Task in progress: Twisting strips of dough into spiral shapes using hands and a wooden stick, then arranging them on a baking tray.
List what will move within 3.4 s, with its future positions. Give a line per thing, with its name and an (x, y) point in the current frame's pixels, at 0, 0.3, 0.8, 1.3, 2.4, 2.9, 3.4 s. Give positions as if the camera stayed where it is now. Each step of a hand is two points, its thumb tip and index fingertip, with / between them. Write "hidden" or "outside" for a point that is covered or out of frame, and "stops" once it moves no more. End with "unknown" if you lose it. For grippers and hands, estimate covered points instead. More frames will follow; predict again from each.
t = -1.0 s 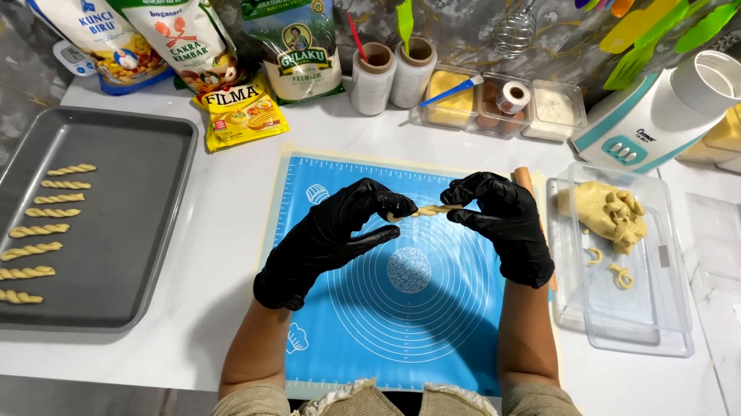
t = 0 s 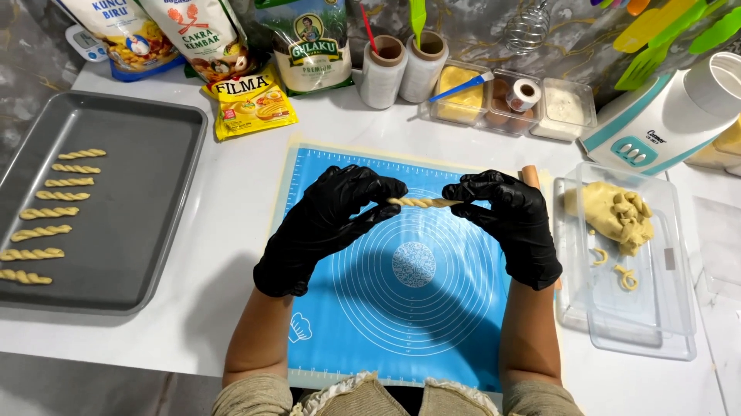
twisted dough strip: (424, 202) (379, 204) (263, 211) (105, 160) (76, 133) (71, 135) (77, 133)
left hand: (405, 207)/(392, 206) (349, 209)/(330, 215) (239, 226)/(228, 221) (102, 167)/(94, 147) (62, 109)/(63, 108) (58, 126)/(59, 115) (61, 121)/(65, 113)
right hand: (438, 212)/(452, 190) (416, 211)/(424, 201) (294, 211)/(291, 198) (125, 166)/(116, 156) (71, 113)/(75, 115) (86, 146)/(84, 133) (89, 150)/(98, 137)

